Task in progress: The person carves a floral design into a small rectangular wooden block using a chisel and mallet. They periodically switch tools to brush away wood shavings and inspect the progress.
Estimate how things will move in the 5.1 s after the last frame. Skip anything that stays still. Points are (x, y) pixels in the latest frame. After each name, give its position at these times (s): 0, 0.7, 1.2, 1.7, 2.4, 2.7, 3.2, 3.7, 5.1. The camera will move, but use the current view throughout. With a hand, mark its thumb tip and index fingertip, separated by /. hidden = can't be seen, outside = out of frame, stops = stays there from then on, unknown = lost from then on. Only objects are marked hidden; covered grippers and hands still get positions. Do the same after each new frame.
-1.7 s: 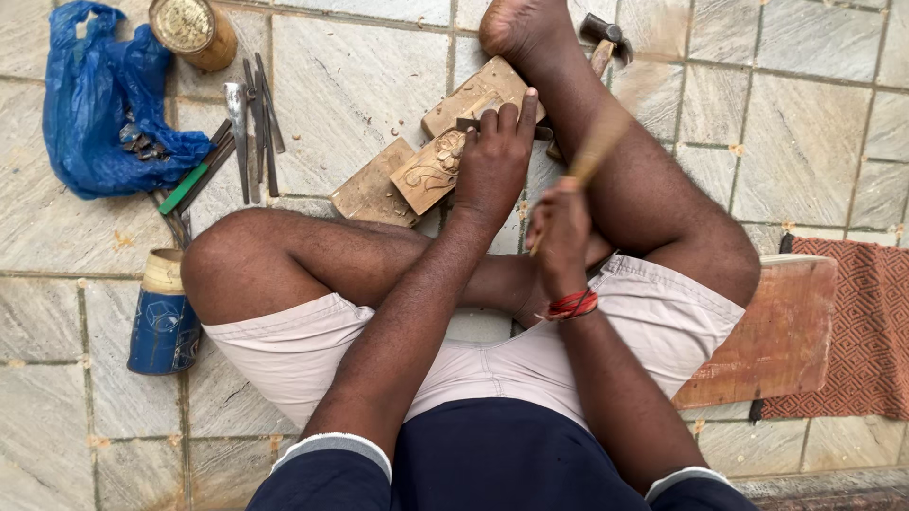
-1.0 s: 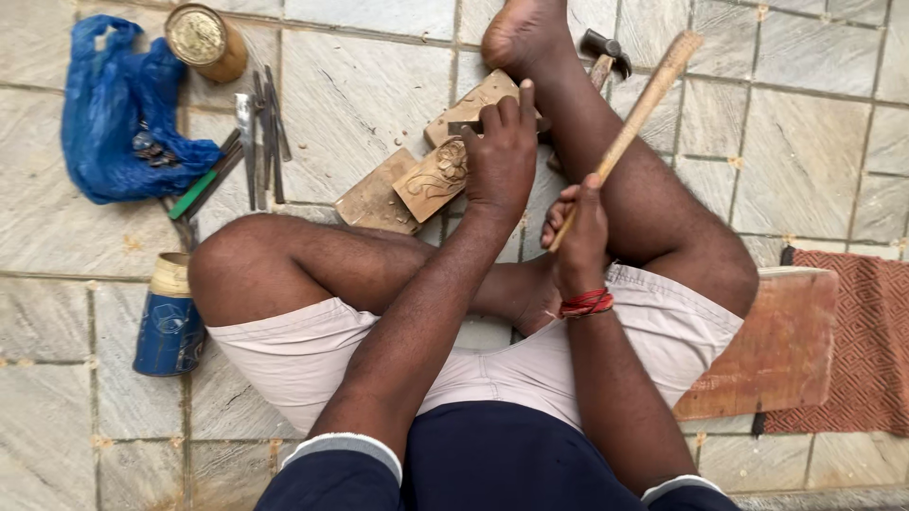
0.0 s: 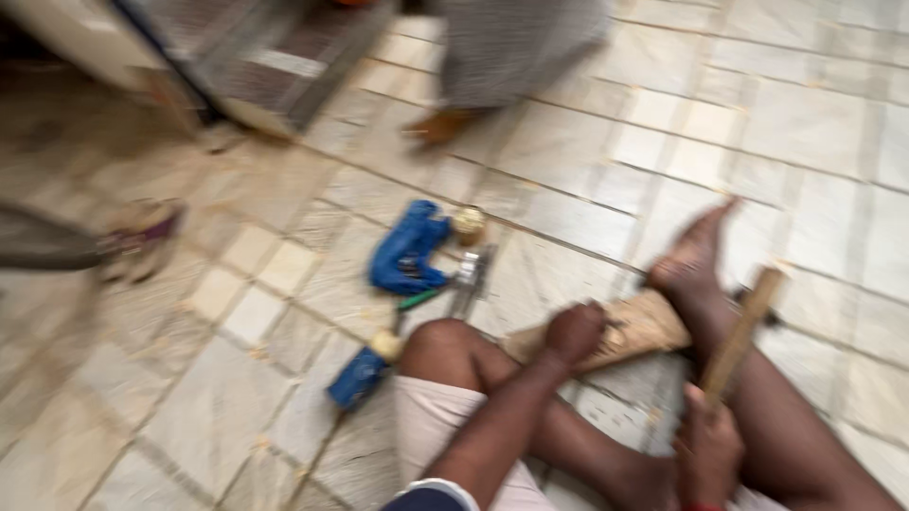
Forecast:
flat steel chisel: hidden (522, 278) (568, 288) (617, 291) (618, 300) (618, 302) (617, 301) (613, 299) (532, 269)
wooden mallet stick: (736, 348) (693, 327) (690, 325) (694, 311) (699, 322) (697, 326) (683, 321) (675, 318) (687, 318)
left hand: (596, 322)/(595, 320) (514, 264)/(517, 264) (569, 292)/(571, 281) (614, 296)/(622, 293) (612, 303)/(619, 302) (608, 302)/(616, 302) (607, 301)/(617, 301) (604, 298)/(613, 298) (535, 267)/(532, 262)
right hand: (647, 361)/(637, 371) (652, 363)/(656, 366) (655, 367)/(661, 362) (653, 361)/(701, 344) (658, 359)/(708, 343) (658, 356)/(703, 341) (658, 353)/(699, 336) stops

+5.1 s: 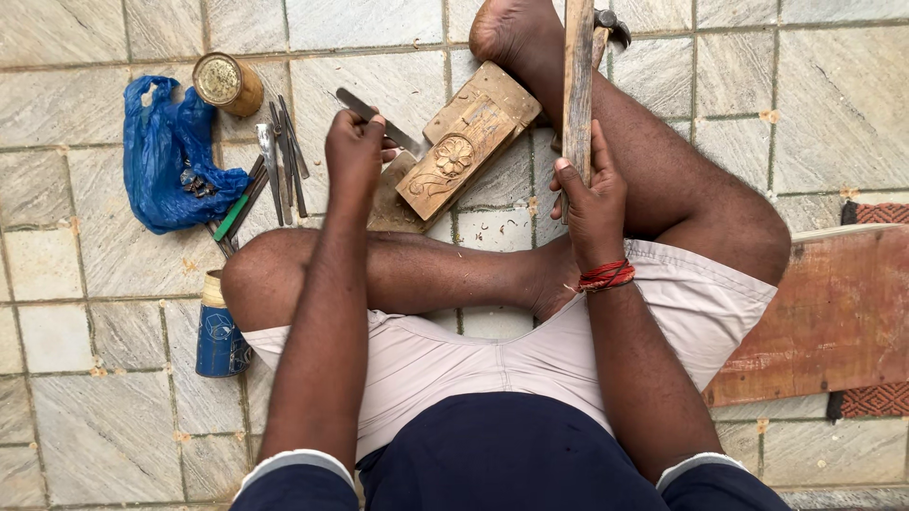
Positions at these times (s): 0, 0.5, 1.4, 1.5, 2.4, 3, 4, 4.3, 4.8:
flat steel chisel: (379, 122) (391, 168) (431, 177) (428, 175) (437, 170) (435, 167) stops
wooden mallet stick: (577, 102) (576, 98) (504, 256) (508, 257) (492, 257) (478, 242) (478, 268) (480, 272) (472, 273)
left hand: (380, 118)/(376, 112) (392, 166)/(381, 160) (443, 204)/(457, 191) (446, 197)/(459, 182) (454, 189)/(465, 178) (448, 190)/(460, 179) (434, 191)/(453, 181) (438, 197)/(456, 182) (431, 198)/(445, 187)
right hand: (558, 162)/(593, 121) (553, 164)/(593, 120) (567, 217)/(571, 202) (564, 200)/(570, 192) (532, 183)/(539, 168) (532, 199)/(539, 182) (534, 211)/(543, 198) (527, 206)/(536, 191) (529, 211)/(542, 197)

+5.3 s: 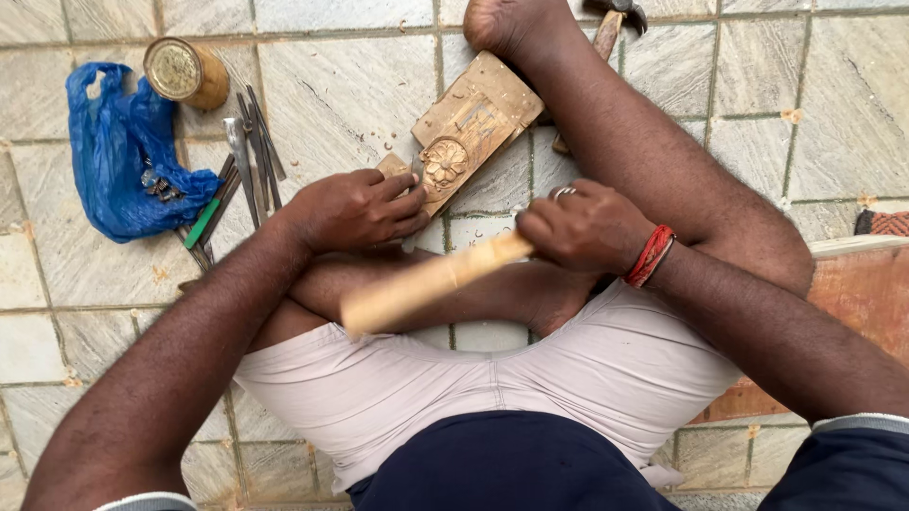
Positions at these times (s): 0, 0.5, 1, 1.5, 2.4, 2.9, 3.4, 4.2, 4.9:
flat steel chisel: (403, 186) (402, 184) (403, 175) (376, 158) (330, 129) stops
wooden mallet stick: (447, 277) (462, 237) (458, 244) (530, 60) (668, 120) (487, 85) (557, 74) (566, 66) (573, 61)
thin long-handled brush: hidden hidden hidden hidden outside hidden hidden (339, 156) outside
left hand: (402, 236)/(422, 207) (385, 211)/(415, 205) (385, 194)/(413, 194) (337, 121)/(332, 125) (68, 315)/(46, 273) outside (473, 194)/(406, 162) (343, 156)/(370, 143) (340, 63)/(314, 46)
right hand: (523, 240)/(544, 227) (528, 215)/(555, 207) (525, 219)/(550, 210) (554, 140)/(564, 83) (466, 125)/(470, 101) (535, 171)/(539, 175) (567, 159)/(573, 166) (564, 154)/(582, 150) (559, 151)/(587, 148)

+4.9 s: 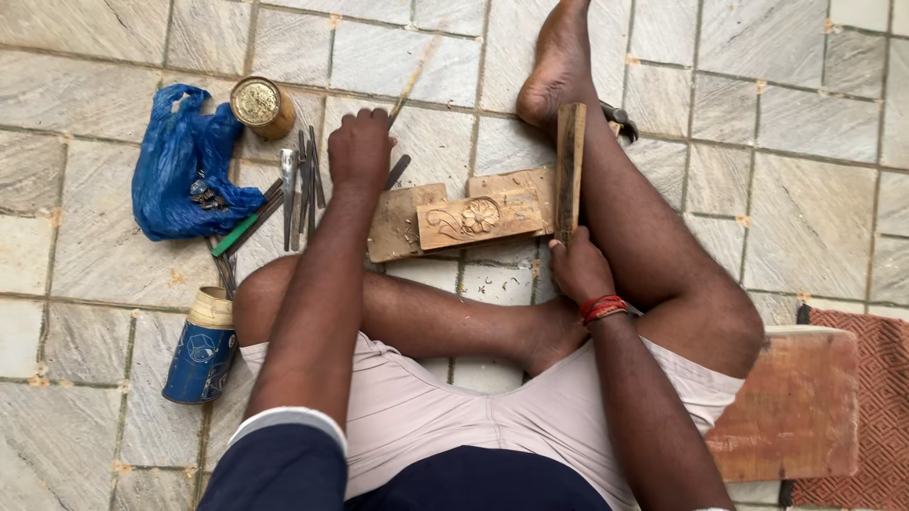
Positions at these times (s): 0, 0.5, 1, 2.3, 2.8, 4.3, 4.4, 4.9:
flat steel chisel: (392, 176) (391, 164) (370, 123) (449, 217) (450, 215) (445, 212) (447, 213) (455, 194)
wooden mallet stick: (570, 177) (571, 178) (577, 177) (420, 252) (361, 263) (373, 252) (368, 256) (563, 211)
thin long-handled brush: (406, 91) (413, 112) stops
left hand: (394, 141)/(377, 124) (399, 169)/(379, 171) (369, 132)/(368, 136) (444, 215)/(449, 215) (442, 230)/(444, 215) (445, 221)/(445, 225) (439, 221)/(438, 226) (456, 193)/(456, 187)
right hand: (553, 239)/(573, 242) (557, 241)/(571, 245) (566, 238)/(569, 241) (463, 306)/(436, 266) (443, 307)/(400, 279) (432, 303)/(402, 268) (429, 304)/(398, 270) (554, 299)/(559, 272)

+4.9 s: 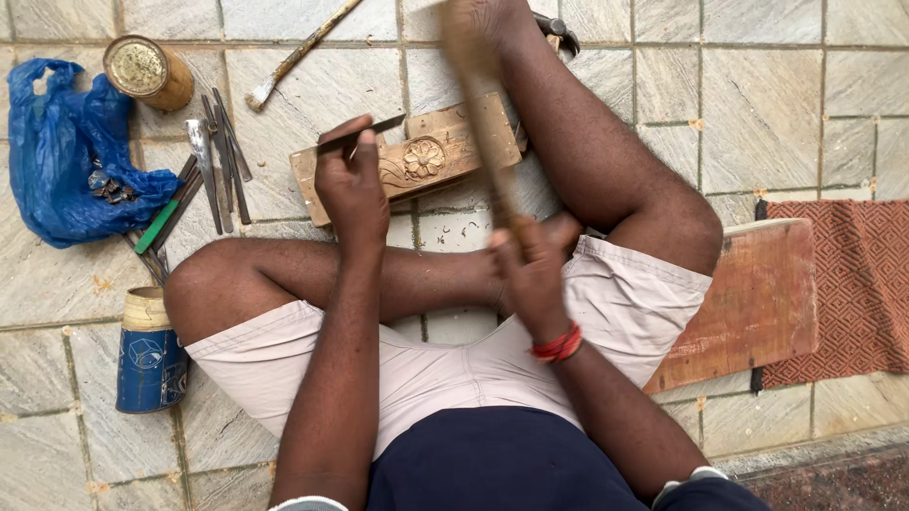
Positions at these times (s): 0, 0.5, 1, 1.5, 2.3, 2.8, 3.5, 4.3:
flat steel chisel: (361, 133) (505, 119) (461, 131) (463, 129) (471, 133) (467, 130) (462, 125) (458, 125)
wooden mallet stick: (486, 135) (599, 108) (570, 104) (523, 115) (591, 123) (545, 122) (522, 124) (555, 129)
left hand: (365, 133)/(366, 126) (511, 123)/(522, 114) (510, 125)/(503, 135) (499, 129)/(498, 141) (496, 128)/(494, 134) (498, 121)/(495, 125) (495, 118)/(490, 122) (497, 112)/(487, 114)
right hand: (492, 232)/(494, 203) (562, 192)/(555, 186) (546, 188)/(536, 185) (518, 193)/(510, 192) (552, 184)/(537, 185) (540, 185)/(526, 188) (530, 186)/(514, 191) (546, 182)/(528, 187)

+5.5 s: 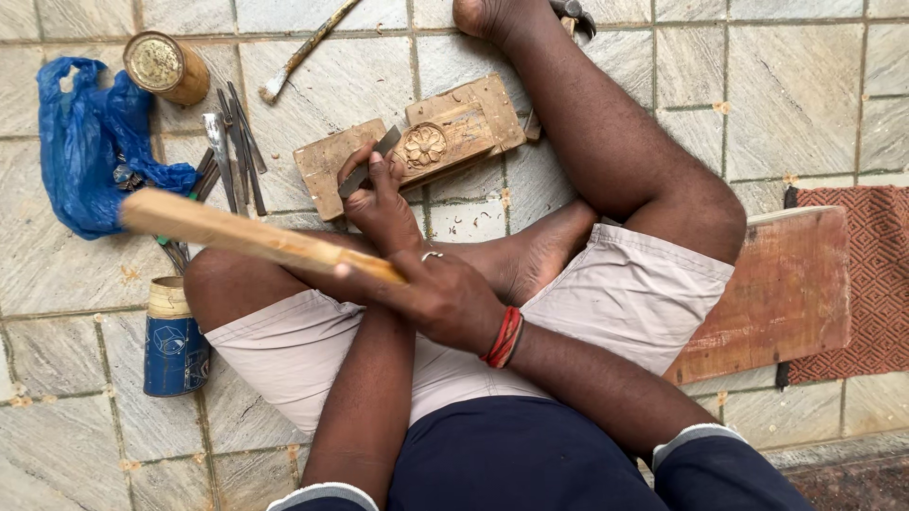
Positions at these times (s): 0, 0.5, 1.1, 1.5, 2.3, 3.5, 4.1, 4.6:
flat steel chisel: (369, 160) (385, 150) (382, 152) (381, 146) (386, 138) hidden (362, 78) (362, 78)
wooden mallet stick: (277, 246) (315, 173) (302, 181) (268, 182) (279, 156) (605, 49) outside outside
thin long-handled brush: (314, 41) (314, 41) (314, 41) (314, 41) (314, 41) (314, 41) outside (508, 92)
left hand: (373, 156)/(366, 148) (378, 178)/(374, 153) (373, 168)/(384, 138) (346, 173)/(372, 141) (367, 156)/(385, 147) (336, 87)/(323, 67) (304, 58)/(298, 49) (452, 165)/(451, 147)
right hand: (389, 283)/(343, 264) (406, 234)/(358, 202) (390, 226)/(342, 199) (375, 220)/(322, 194) (381, 213)/(331, 172) (590, 137)/(623, 92) (659, 29)/(671, 24) (462, 151)/(460, 136)

